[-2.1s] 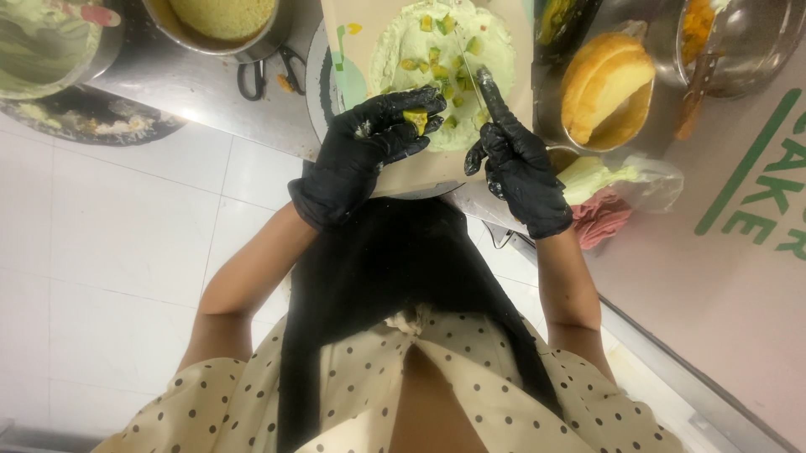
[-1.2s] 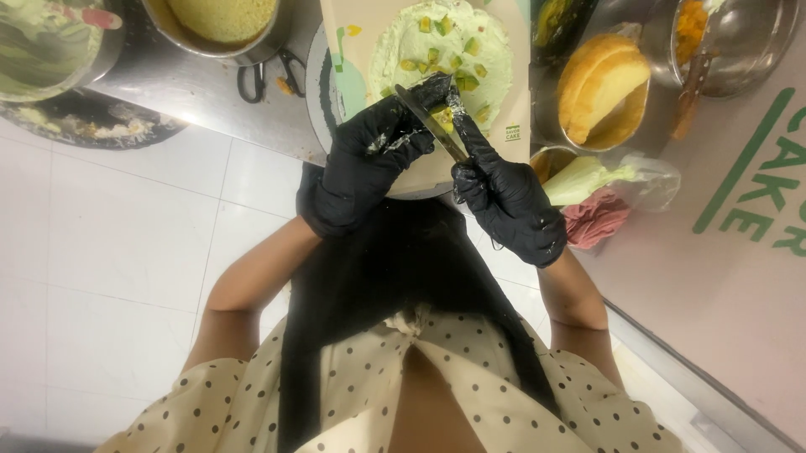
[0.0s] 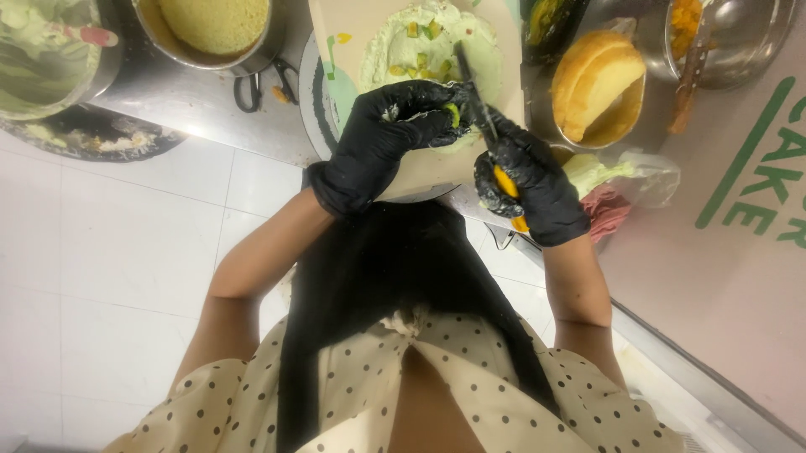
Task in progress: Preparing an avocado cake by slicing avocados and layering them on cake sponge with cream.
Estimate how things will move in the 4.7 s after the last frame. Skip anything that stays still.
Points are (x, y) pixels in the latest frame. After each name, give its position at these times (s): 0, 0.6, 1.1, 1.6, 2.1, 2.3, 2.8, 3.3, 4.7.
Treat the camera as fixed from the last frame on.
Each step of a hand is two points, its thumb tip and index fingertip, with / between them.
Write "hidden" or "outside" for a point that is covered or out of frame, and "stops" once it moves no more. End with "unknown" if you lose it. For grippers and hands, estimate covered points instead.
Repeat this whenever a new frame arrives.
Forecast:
small knife with yellow handle: (489, 136) (599, 36) (588, 27) (489, 123) (497, 127) (510, 121) (576, 155) (680, 128) (630, 118)
avocado slice: (452, 115) (442, 77) (400, 70) (469, 86) hidden hidden hidden hidden hidden
green cream cake on square board: (431, 65) (431, 65) (431, 65) (431, 65) (431, 65) (431, 65) (431, 65) (441, 47) (448, 97)
round cake turntable: (401, 103) (401, 103) (401, 103) (401, 103) (401, 103) (401, 103) (401, 103) (417, 70) (423, 85)
icing spatula with wooden handle: (691, 69) (691, 69) (691, 69) (691, 69) (691, 69) (691, 69) (691, 69) (691, 69) (491, 141)
left hand: (445, 126)/(451, 99) (431, 90)/(443, 53) (380, 79)/(398, 49) (447, 104)/(459, 69) (426, 140)/(437, 110) (420, 142)/(430, 110) (319, 79)/(288, 43) (306, 89)/(353, 90) (295, 127)/(352, 126)
right hand: (496, 155)/(477, 115) (597, 16)/outside (589, 2)/outside (473, 147)/(487, 88) (490, 129)/(474, 98) (506, 118)/(487, 94) (545, 206)/(564, 169) (637, 141)/(664, 117) (530, 197)/(526, 182)

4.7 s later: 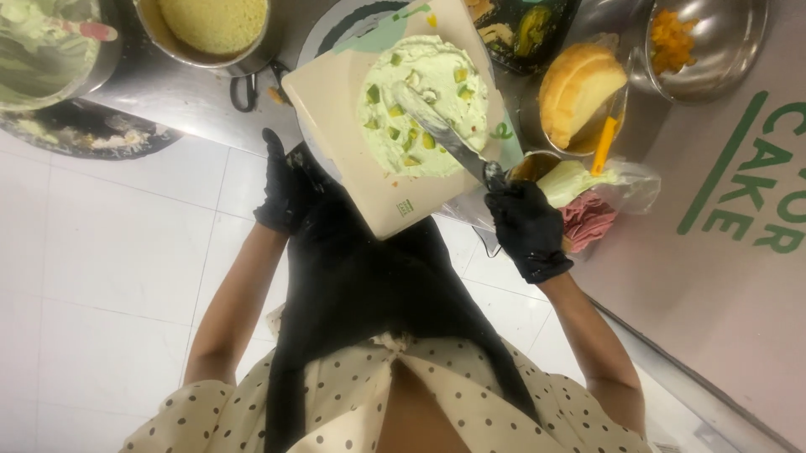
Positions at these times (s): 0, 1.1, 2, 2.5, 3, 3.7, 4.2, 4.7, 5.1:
green cream cake on square board: (422, 107) (381, 105) (367, 94) (386, 81) (386, 80) (363, 66) stops
round cake turntable: (397, 94) (374, 99) (371, 107) (382, 107) (379, 106) (356, 93) stops
icing spatula with wooden handle: (463, 151) (477, 92) (458, 113) (422, 134) (432, 139) (720, 37) outside (563, 54) (563, 54)
round yellow sponge layer: (214, 19) (214, 19) (214, 19) (214, 19) (214, 19) (214, 19) (214, 19) (214, 19) (232, 59)
left hand: (269, 132)/(328, 133) (260, 151)/(313, 142) (249, 142)/(301, 139) (248, 124)/(306, 116) (257, 129)/(309, 138) (170, 43)/(161, 28) (205, 16)/(182, 8) (239, 50)/(210, 37) (243, 98)/(207, 107)
right hand: (500, 205)/(496, 191) (497, 148)/(498, 135) (482, 166)/(481, 158) (464, 177)/(457, 163) (468, 182)/(464, 168) (678, 83)/(701, 56) (667, 48)/(689, 22) (379, 9)/outside (244, 33)/(205, 12)

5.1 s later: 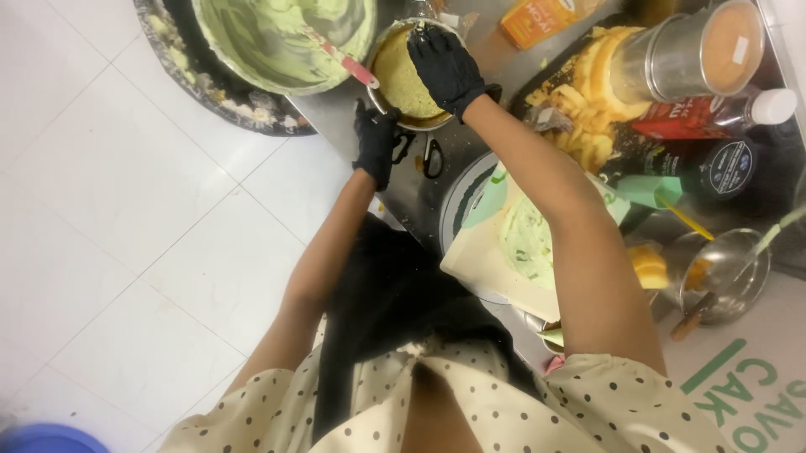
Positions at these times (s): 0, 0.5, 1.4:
round yellow sponge layer: (409, 76) (425, 87) (441, 98)
left hand: (394, 106)/(360, 95) (399, 117)/(393, 103) (389, 156)/(406, 149)
right hand: (427, 63)/(413, 32) (401, 101)/(389, 97) (481, 76)/(462, 74)

